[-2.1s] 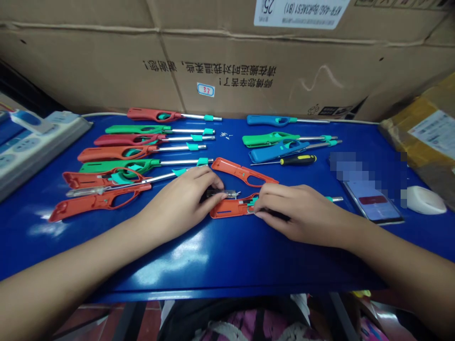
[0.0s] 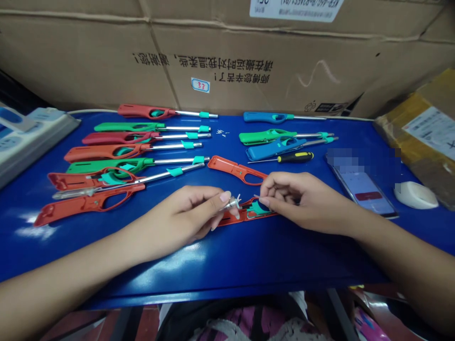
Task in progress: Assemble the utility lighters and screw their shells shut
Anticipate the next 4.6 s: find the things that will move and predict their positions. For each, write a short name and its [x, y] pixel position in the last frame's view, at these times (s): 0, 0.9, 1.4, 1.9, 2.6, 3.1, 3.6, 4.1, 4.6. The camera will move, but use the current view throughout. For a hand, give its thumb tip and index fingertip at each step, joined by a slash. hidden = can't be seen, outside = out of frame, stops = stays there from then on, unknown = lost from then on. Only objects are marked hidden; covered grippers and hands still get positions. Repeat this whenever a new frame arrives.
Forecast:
left hand: [237, 193]/[220, 224] [241, 212]/[243, 215] [242, 206]/[238, 219] [241, 207]/[240, 219] [243, 209]/[242, 217] [243, 208]/[241, 222] [242, 205]/[238, 223] [242, 205]/[241, 222] [242, 207]/[245, 220]
right hand: [261, 202]/[266, 204] [254, 209]/[255, 211] [256, 211]/[255, 213] [255, 211]/[255, 213] [256, 212]/[255, 214] [255, 212]/[254, 215] [254, 208]/[254, 214] stops

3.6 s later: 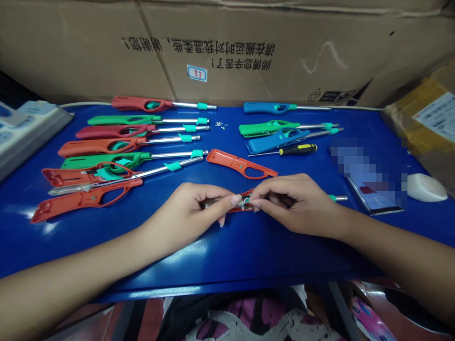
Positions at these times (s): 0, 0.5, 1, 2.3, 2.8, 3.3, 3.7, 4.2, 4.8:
left hand: [242, 200]/[238, 218] [242, 200]/[241, 216] [242, 201]/[245, 215] [241, 198]/[237, 211] [241, 201]/[240, 208] [242, 197]/[240, 207] [235, 199]/[236, 205] [228, 203]/[231, 204] [228, 201]/[238, 197]
right hand: [254, 202]/[254, 208] [255, 202]/[254, 208] [254, 202]/[251, 207] [257, 194]/[252, 198] [256, 196]/[253, 201] [256, 195]/[256, 199] [257, 206]/[245, 190] [259, 207]/[248, 193] [259, 206]/[249, 192]

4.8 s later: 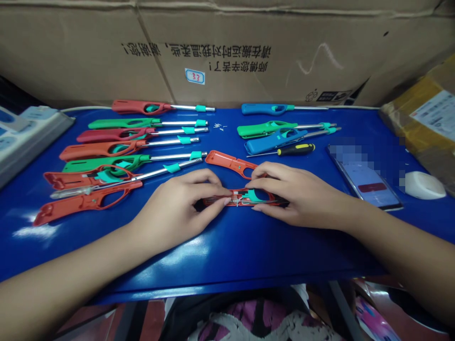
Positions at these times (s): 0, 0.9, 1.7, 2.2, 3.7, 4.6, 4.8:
left hand: [227, 201]/[237, 198] [229, 212]/[243, 202] [229, 216]/[244, 202] [228, 210]/[242, 199] [227, 206]/[248, 201] [227, 203]/[247, 199] [227, 201]/[248, 197]
right hand: [258, 207]/[248, 193] [258, 203]/[247, 194] [257, 202]/[246, 193] [257, 202]/[247, 194] [273, 196]/[262, 191] [286, 193]/[289, 201] [285, 192]/[288, 198]

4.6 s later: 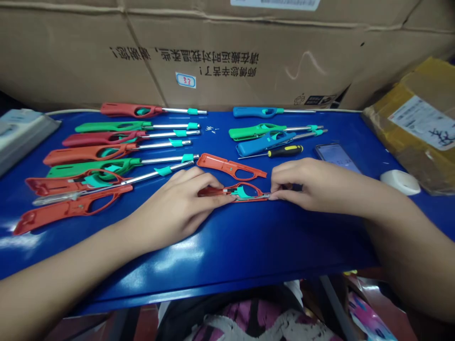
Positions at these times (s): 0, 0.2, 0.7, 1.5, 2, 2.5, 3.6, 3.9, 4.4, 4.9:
orange utility lighter body with metal barrel: [243, 193] [244, 193] [247, 193] [248, 192] [247, 191] [249, 193] [253, 193] [252, 192] stops
orange lighter shell cover: [230, 168] [230, 168] [230, 168] [230, 168] [230, 168] [240, 164] [240, 192] stops
left hand: [219, 204]/[238, 200] [218, 203]/[239, 198] [207, 203]/[208, 198] [211, 198]/[213, 196] [217, 200]/[220, 192] [207, 187]/[222, 156] [217, 203]/[227, 186] [217, 203]/[224, 186] [216, 201]/[223, 187] [220, 204]/[221, 191]
right hand: [276, 194]/[279, 201] [274, 193]/[278, 198] [279, 192]/[286, 197] [279, 193]/[286, 197] [267, 179]/[251, 178] [266, 159]/[270, 163] [256, 201]/[249, 186] [255, 201]/[248, 185] stops

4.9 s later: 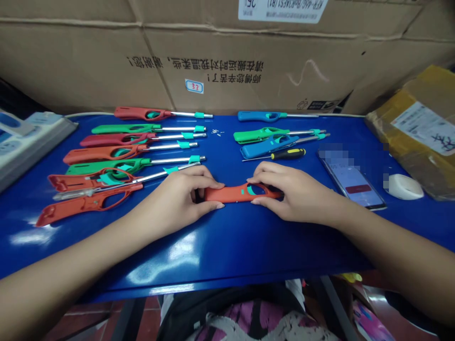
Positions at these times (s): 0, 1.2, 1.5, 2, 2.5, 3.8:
orange utility lighter body with metal barrel: [253, 194] [252, 190] [251, 181] [248, 183] [247, 187] [238, 185]
orange lighter shell cover: [240, 192] [237, 189] [237, 180] [234, 181] [232, 189] [224, 183]
left hand: [225, 203]/[226, 191] [227, 202]/[232, 195] [219, 194]/[224, 187] [219, 172]/[225, 174] [231, 203]/[240, 190] [219, 197]/[234, 184]
right hand: [256, 200]/[248, 187] [252, 193]/[254, 192] [255, 188]/[252, 180] [256, 186]/[247, 174] [253, 193]/[239, 180] [256, 190]/[258, 186]

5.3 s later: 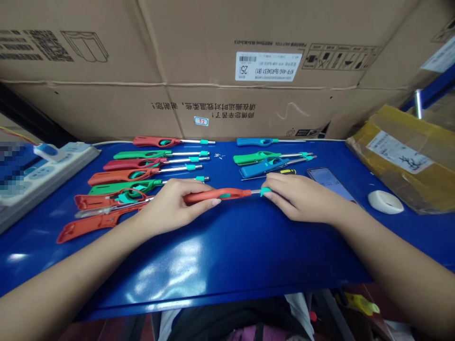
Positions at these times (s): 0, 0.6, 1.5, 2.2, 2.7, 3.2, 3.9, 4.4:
orange utility lighter body with metal barrel: [227, 194] [233, 201] [234, 212] [242, 203] [245, 196] [243, 202] [241, 209] [242, 213]
orange lighter shell cover: [215, 193] [221, 201] [223, 212] [230, 203] [234, 198] [231, 202] [230, 209] [229, 214]
black and yellow screwdriver: [272, 174] [272, 174] [272, 174] [272, 174] [272, 174] [272, 174] [272, 175] [252, 179]
left hand: [221, 203]/[220, 197] [226, 212]/[230, 204] [224, 223]/[227, 215] [232, 211]/[233, 205] [228, 206]/[232, 197] [222, 202]/[229, 193] [219, 216]/[225, 210] [208, 223]/[216, 208]
right hand: [266, 196]/[265, 196] [256, 203]/[255, 198] [254, 212]/[252, 211] [252, 204]/[250, 208] [254, 195]/[251, 198] [253, 199]/[252, 200] [288, 176]/[286, 168] [262, 188]/[259, 181]

